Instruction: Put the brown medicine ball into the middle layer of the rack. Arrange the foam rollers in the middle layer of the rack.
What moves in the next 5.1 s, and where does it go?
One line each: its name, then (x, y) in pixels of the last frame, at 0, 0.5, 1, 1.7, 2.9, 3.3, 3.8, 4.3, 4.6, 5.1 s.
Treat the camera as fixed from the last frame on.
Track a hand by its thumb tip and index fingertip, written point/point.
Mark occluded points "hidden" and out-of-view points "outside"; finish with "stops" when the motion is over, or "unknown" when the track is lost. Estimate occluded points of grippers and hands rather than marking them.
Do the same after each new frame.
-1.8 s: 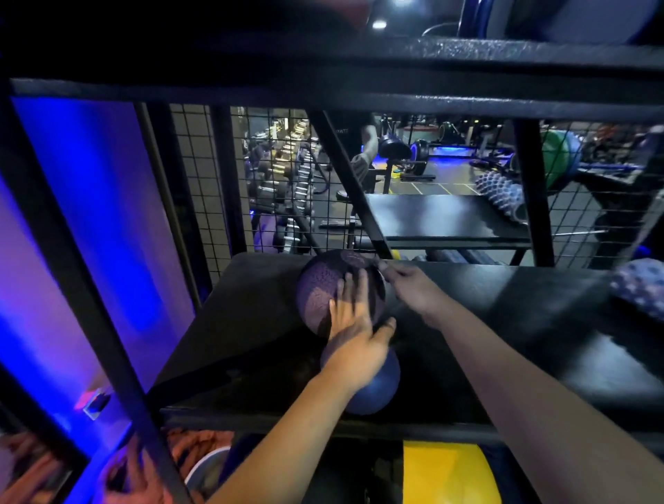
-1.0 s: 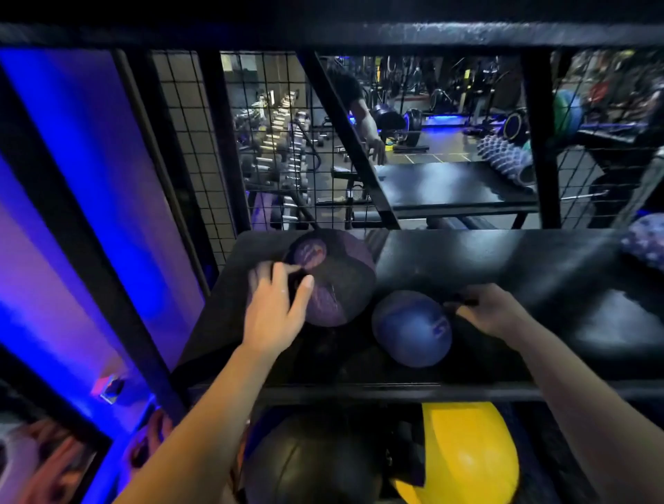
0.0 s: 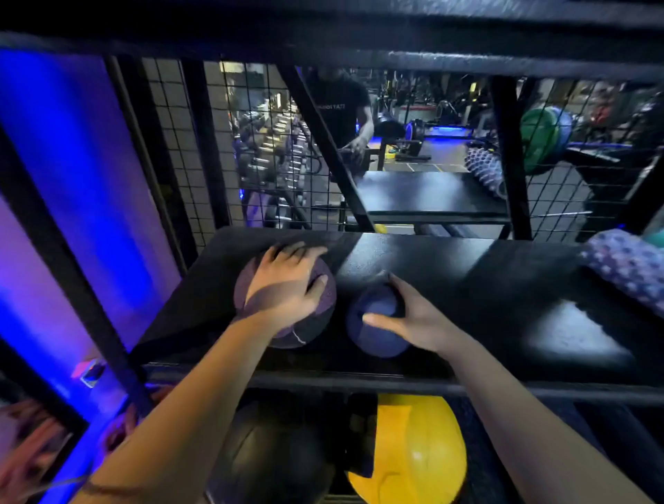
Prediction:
brown-purple and black medicine ball: (285, 297) (276, 307) (281, 304) (285, 309) hidden hidden hidden hidden hidden hidden
small blue medicine ball: (381, 319) (363, 335) (371, 328) (374, 342) hidden hidden hidden hidden hidden hidden
purple-pink knobby foam roller: (631, 268) (631, 268) (631, 268) (631, 268) (631, 268) outside (662, 313) (655, 320) (657, 321) (619, 320)
left hand: (321, 277)/(322, 250) (287, 273)/(291, 259) (303, 275)/(304, 261) (316, 283)/(313, 251) outside outside outside outside outside outside
right hand: (363, 324)/(386, 279) (339, 358)/(344, 295) (342, 353)/(349, 288) (352, 376)/(388, 292) outside outside outside outside outside outside

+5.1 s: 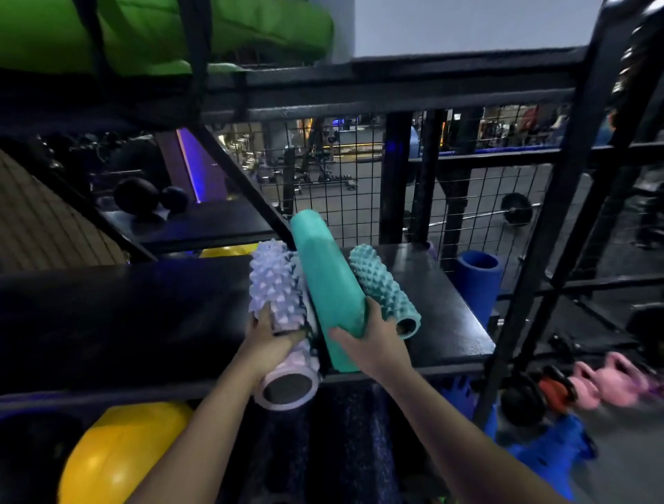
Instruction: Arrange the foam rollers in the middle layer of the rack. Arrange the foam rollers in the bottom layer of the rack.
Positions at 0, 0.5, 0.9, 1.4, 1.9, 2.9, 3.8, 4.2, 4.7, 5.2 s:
purple-pink knobby foam roller: (281, 317) (285, 318) (302, 312) (328, 308) (318, 308) (360, 298) (357, 303) stops
smooth teal foam roller: (332, 288) (304, 306) (304, 306) (304, 306) (370, 318) (403, 291) (412, 303) stops
small teal knobby foam roller: (384, 288) (379, 285) (405, 294) (443, 302) (459, 306) (459, 306) (459, 306) (459, 306) (459, 306) hidden
black foam roller with blue speckles: (354, 452) (354, 452) (354, 452) (354, 452) (354, 452) (354, 452) (354, 452) (354, 452) (354, 452) (348, 433)
left hand: (304, 331)/(270, 299) (291, 334)/(260, 301) (322, 334)/(292, 297) (344, 352)/(349, 316) (334, 341)/(295, 287) (392, 311)/(366, 288) (373, 350)/(373, 330) (384, 458)/(378, 432) outside/(344, 487) (385, 454)/(340, 413)
right hand: (330, 329)/(365, 300) (351, 293)/(383, 274) (405, 340)/(432, 301) (443, 354)/(473, 311) (378, 348)/(407, 330) (409, 361)/(442, 310) (473, 386)/(483, 389) (459, 466)/(464, 480) outside (422, 479)/(444, 467)

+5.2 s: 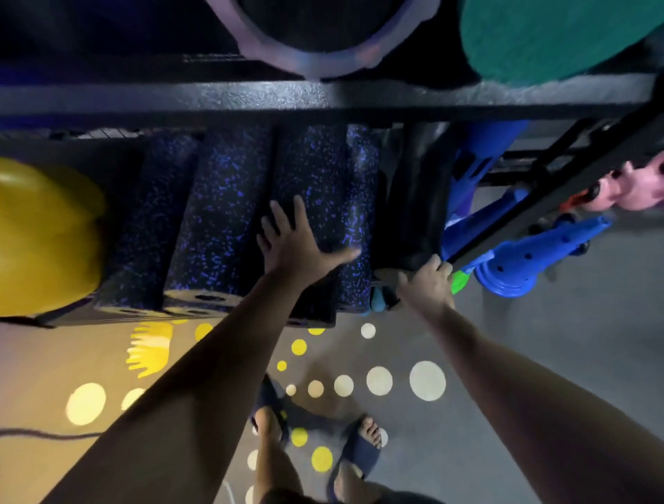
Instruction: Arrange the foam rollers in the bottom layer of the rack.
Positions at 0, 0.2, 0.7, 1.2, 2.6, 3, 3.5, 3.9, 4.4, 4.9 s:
black foam roller with blue speckles: (308, 220) (308, 220) (305, 212) (304, 209) (301, 209) (346, 195) (386, 175) (380, 171) (367, 170) (361, 179)
black foam roller with blue speckles: (221, 218) (221, 218) (221, 218) (221, 218) (221, 218) (221, 218) (221, 218) (221, 218) (213, 199) (183, 200)
left hand: (357, 251)/(295, 192) (343, 260)/(293, 189) (336, 251)/(278, 187) (335, 250)/(291, 191) (314, 242)/(297, 204) (329, 223)/(319, 193) (367, 244)/(367, 213) (350, 256)/(351, 222) (248, 277)/(234, 238) (170, 289)/(147, 235)
right hand: (403, 276)/(435, 265) (383, 248)/(444, 241) (377, 268)/(436, 231) (379, 265)/(430, 230) (346, 266)/(327, 282) (352, 252)/(358, 254) (394, 217)/(423, 215) (378, 219)/(415, 213) (336, 245)/(368, 235) (257, 283)/(272, 302)

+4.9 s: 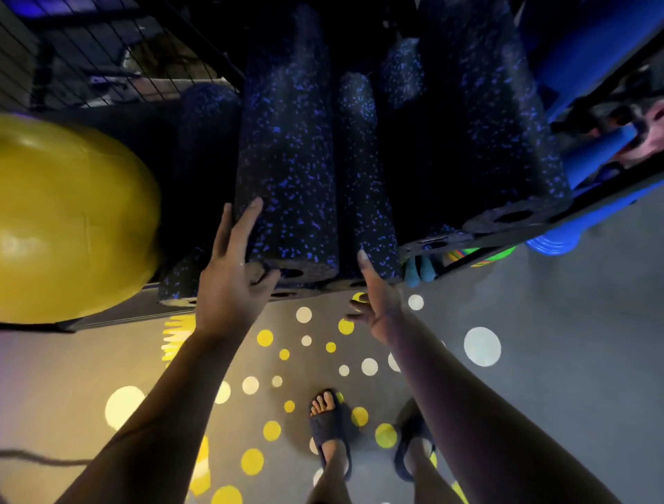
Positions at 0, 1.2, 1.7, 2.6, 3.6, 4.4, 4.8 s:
black foam roller with blue speckles: (288, 151) (335, 124) (418, 120) (411, 156) stops
black foam roller with blue speckles: (199, 192) (199, 192) (199, 192) (199, 192) (200, 188) (195, 196) (267, 184)
left hand: (274, 268)/(252, 200) (335, 236)/(309, 172) (409, 230)/(417, 161) (287, 292)/(293, 243) (219, 284)/(152, 263) (169, 251)/(149, 254) (300, 224)/(225, 241)
right hand: (357, 255)/(362, 277) (405, 245)/(389, 248) (476, 210)/(470, 194) (335, 248)/(343, 210) (336, 264)/(339, 238) (361, 222)/(370, 175) (412, 221)/(408, 162)

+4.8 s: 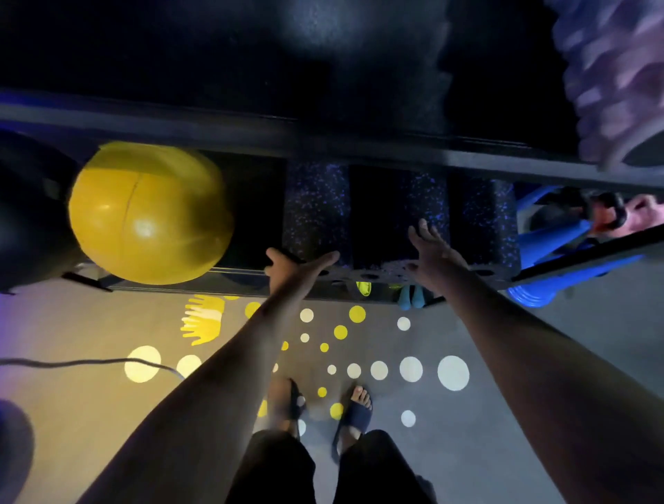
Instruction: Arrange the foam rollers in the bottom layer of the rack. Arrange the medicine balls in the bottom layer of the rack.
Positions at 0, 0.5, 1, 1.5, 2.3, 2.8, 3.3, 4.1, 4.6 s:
black foam roller with blue speckles: (316, 218) (348, 217) stops
yellow and black 2KG medicine ball: (151, 213) (151, 213) (151, 213) (167, 212) (219, 224) (221, 232) (230, 239) (214, 247) (179, 210)
left hand: (340, 255)/(286, 253) (384, 246)/(324, 239) (282, 282)/(250, 249) (192, 273)/(174, 237) (151, 271)/(171, 239) (139, 264)/(171, 247) (107, 208)/(108, 204) (101, 222)/(101, 230) (64, 213)/(59, 226)
right hand: (408, 263)/(413, 224) (423, 263)/(412, 222) (410, 260)/(406, 233) (306, 276)/(311, 251) (188, 271)/(206, 247) (145, 224)/(195, 187) (175, 218)/(221, 216) (196, 268)/(214, 272) (209, 172)/(219, 177)

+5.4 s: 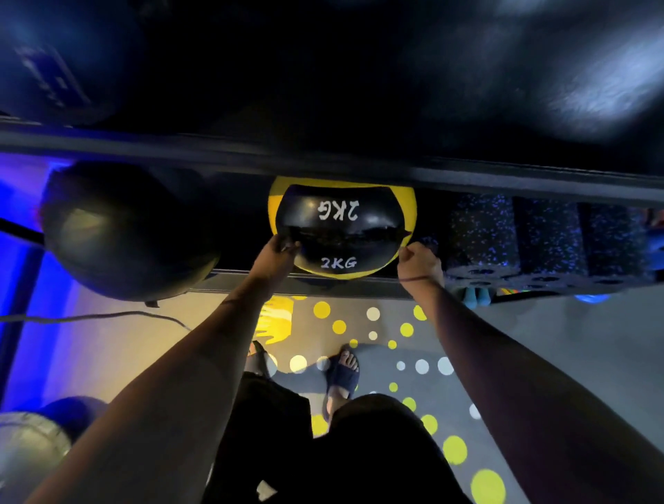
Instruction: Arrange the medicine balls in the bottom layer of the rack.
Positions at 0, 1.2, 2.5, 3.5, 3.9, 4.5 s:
yellow and black 2KG medicine ball: (342, 225) (264, 216) stops
large black medicine ball: (130, 231) (135, 235) (159, 242) (171, 219) (167, 213) (203, 223)
left hand: (302, 244)/(300, 243) (59, 251)/(69, 212) (80, 270)/(93, 221) (67, 216)/(83, 181) (32, 255)/(53, 232) (100, 235)/(112, 237)
right hand: (406, 248)/(409, 257) (135, 269)/(162, 254) (176, 194)/(212, 217) (114, 269)/(154, 271) (121, 245)/(143, 254) (204, 236)/(200, 257)

